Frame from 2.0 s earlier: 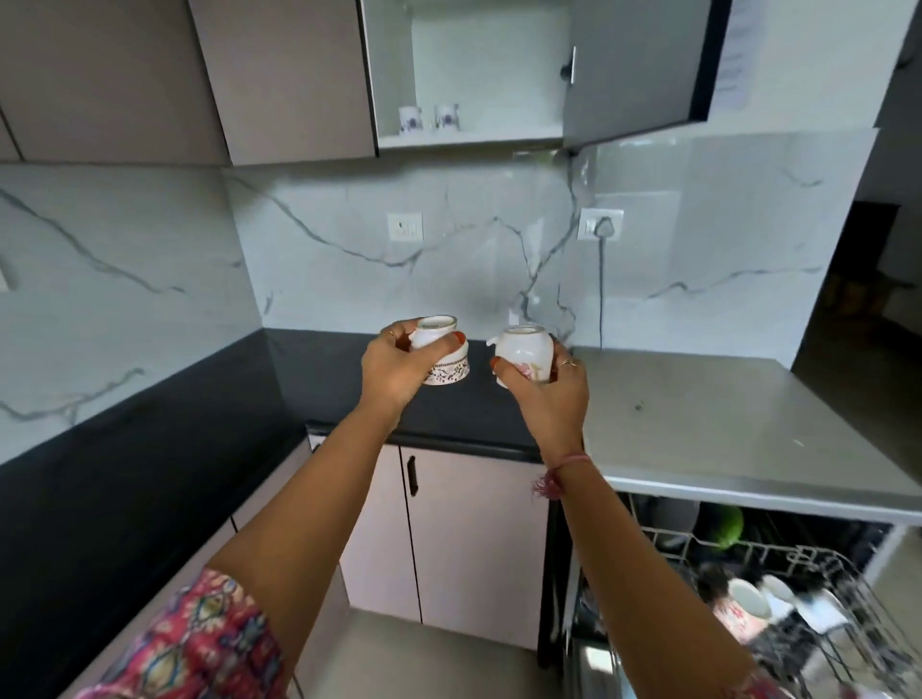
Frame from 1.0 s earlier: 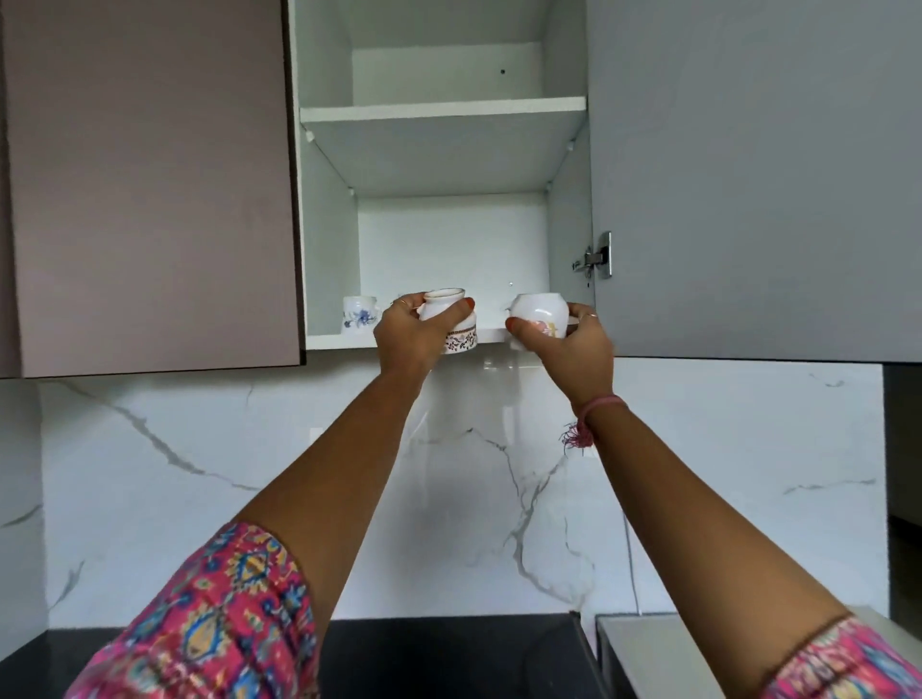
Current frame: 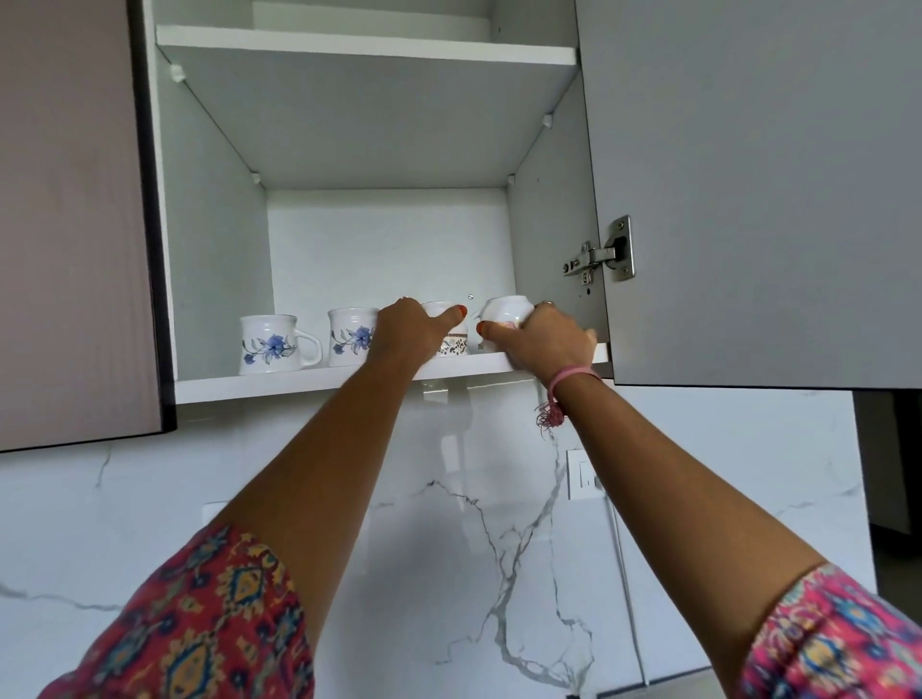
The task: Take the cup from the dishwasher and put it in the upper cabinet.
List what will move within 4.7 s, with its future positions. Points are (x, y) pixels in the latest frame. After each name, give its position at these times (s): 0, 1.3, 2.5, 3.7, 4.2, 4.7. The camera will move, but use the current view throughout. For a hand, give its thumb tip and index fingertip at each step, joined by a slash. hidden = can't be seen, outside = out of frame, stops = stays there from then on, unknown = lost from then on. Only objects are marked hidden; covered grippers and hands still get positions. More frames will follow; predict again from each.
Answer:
left hand: (459, 302)/(423, 325) outside/(713, 587) unknown
right hand: (484, 321)/(526, 323) (905, 658)/(882, 512) unknown

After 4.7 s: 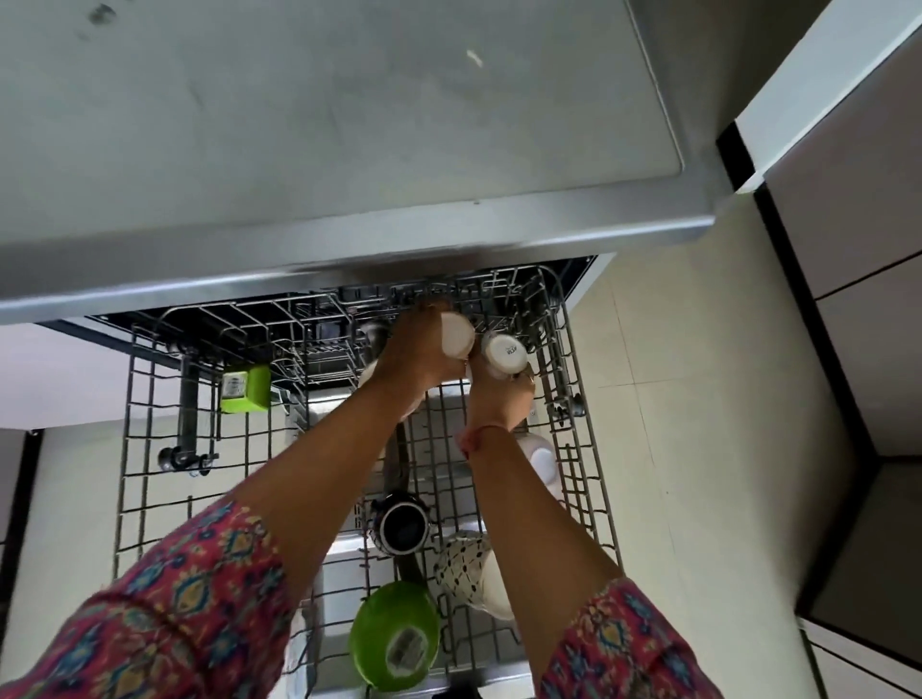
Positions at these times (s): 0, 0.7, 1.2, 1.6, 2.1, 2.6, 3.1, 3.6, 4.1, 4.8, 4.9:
white cup with brown floral pattern: (455, 337) outside hidden hidden hidden hidden hidden hidden hidden hidden hidden
white mug with blue flowers: (503, 356) (282, 509) hidden hidden hidden hidden hidden hidden hidden hidden hidden
left hand: (468, 367)/(449, 311) (75, 653)/outside unknown
right hand: (470, 351)/(506, 363) (219, 524)/(341, 465) unknown

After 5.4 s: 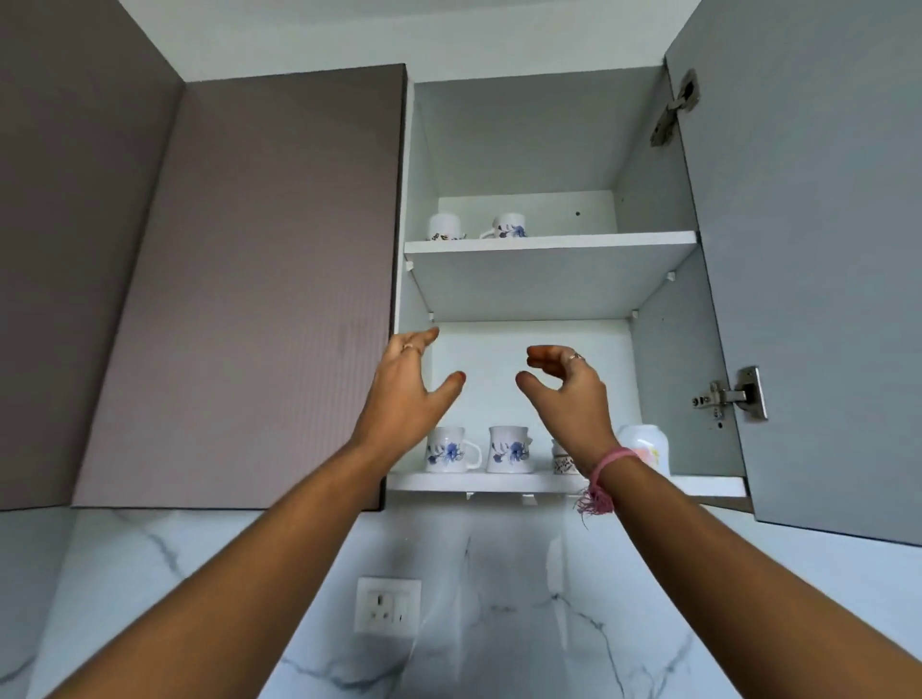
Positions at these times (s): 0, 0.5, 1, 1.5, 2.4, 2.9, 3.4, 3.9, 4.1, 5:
left hand: (461, 367)/(435, 321) (430, 573)/(369, 455) unknown
right hand: (523, 373)/(528, 350) (662, 535)/(674, 474) unknown

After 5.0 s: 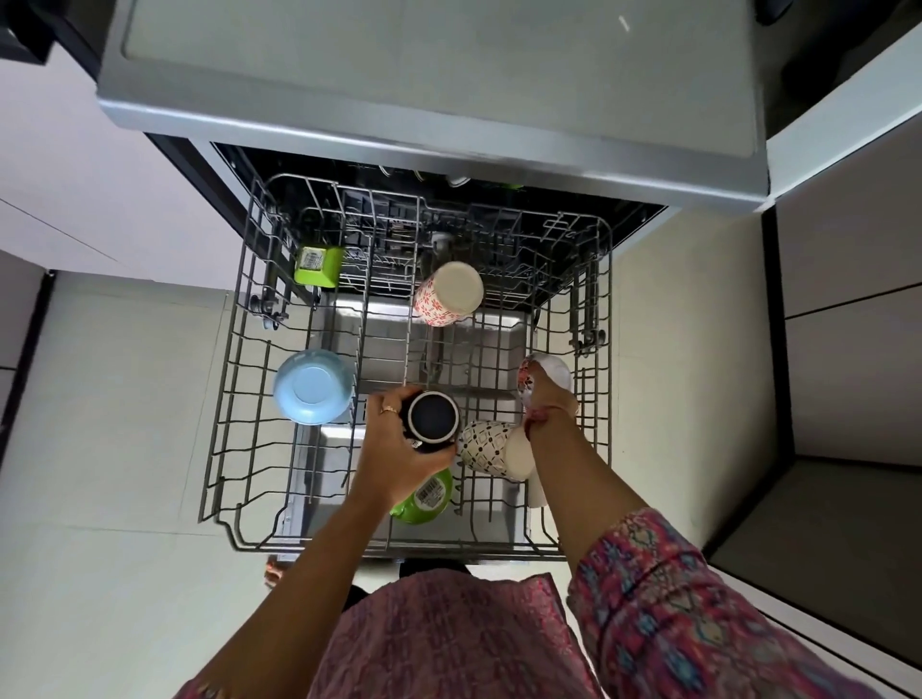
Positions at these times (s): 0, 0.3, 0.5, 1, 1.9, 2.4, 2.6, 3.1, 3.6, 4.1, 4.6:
dark navy cup: (431, 419) (431, 418) (431, 418) (413, 426) outside hidden hidden hidden hidden hidden hidden
white bowl with red flowers: (545, 379) (545, 377) (545, 378) (524, 363) outside hidden hidden hidden hidden hidden hidden
left hand: (456, 454)/(421, 392) (455, 453)/(422, 389) (455, 453)/(421, 390) (441, 469)/(401, 400) unknown
right hand: (528, 362)/(523, 386) (526, 351)/(533, 390) (522, 357)/(528, 381) (490, 364)/(538, 370) outside unknown

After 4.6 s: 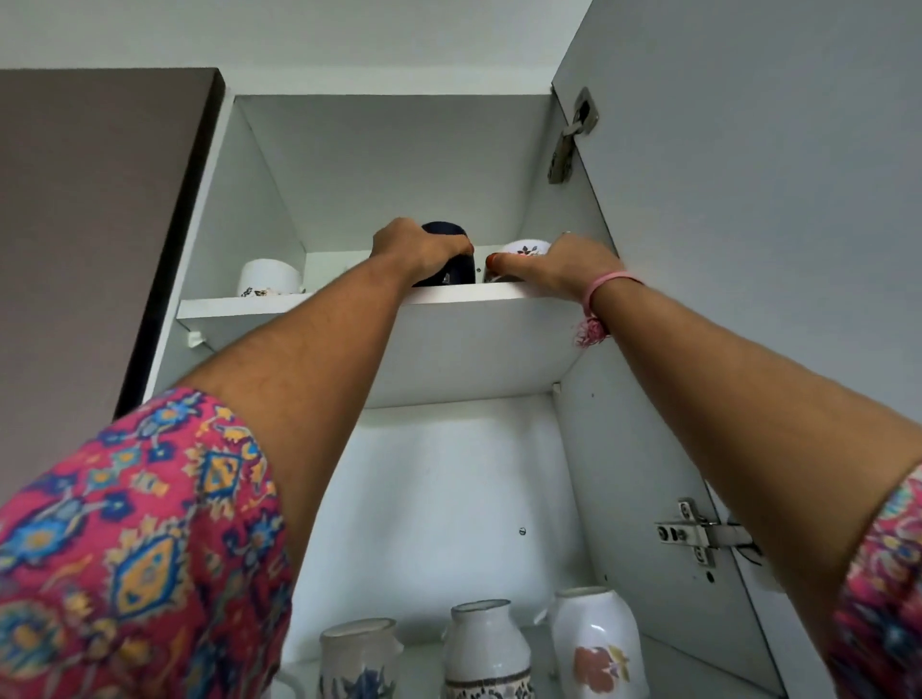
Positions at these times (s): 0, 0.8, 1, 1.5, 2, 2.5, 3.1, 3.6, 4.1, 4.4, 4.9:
cabinet door with paper drawing: (771, 245) (771, 245) (771, 245) (771, 245) (771, 245) (771, 245) (771, 245) outside outside hidden (386, 146)
left hand: (473, 238)/(429, 244) (474, 262)/(430, 269) (480, 255)/(427, 273) (452, 256)/(422, 266) (316, 316)/(305, 303) outside unknown
right hand: (489, 260)/(536, 267) (507, 269)/(537, 285) (515, 263)/(558, 254) (561, 291)/(581, 251) (594, 392)/(618, 343) (603, 582)/(646, 472) unknown

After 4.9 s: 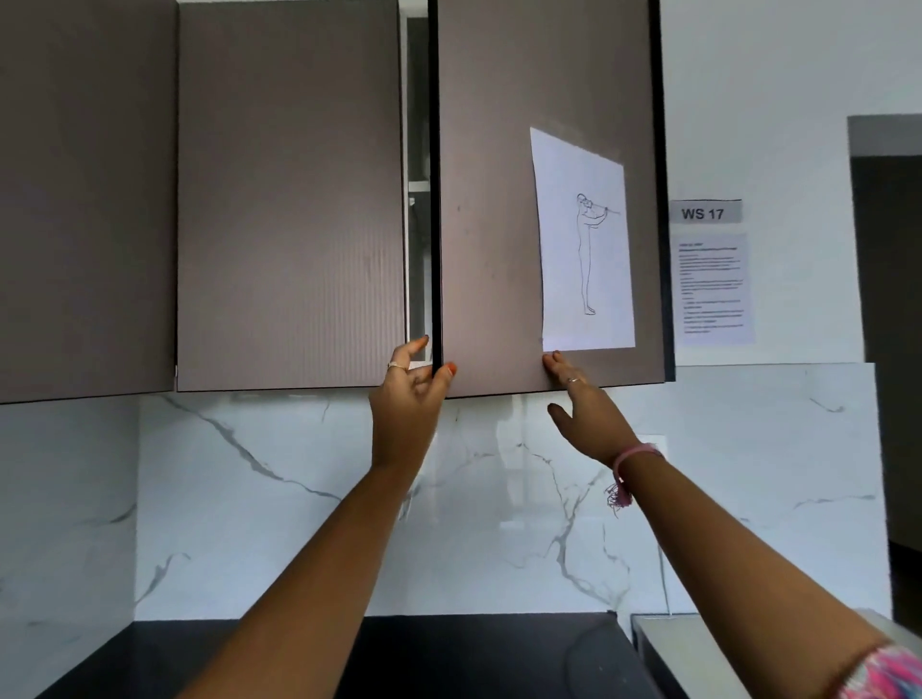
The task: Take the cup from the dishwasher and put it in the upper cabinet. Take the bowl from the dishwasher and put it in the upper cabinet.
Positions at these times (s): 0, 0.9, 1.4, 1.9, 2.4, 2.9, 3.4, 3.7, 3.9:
cabinet door with paper drawing: (550, 180) (533, 270) (533, 281) (531, 277) (531, 277) hidden hidden hidden hidden
left hand: (447, 361)/(428, 340) (400, 360)/(404, 346) (402, 368)/(363, 363) (419, 443)/(404, 442) (459, 596)/(448, 600) outside unknown
right hand: (554, 405)/(547, 354) (493, 400)/(501, 365) (493, 402)/(500, 366) (527, 472)/(527, 439) (632, 606)/(621, 562) outside unknown

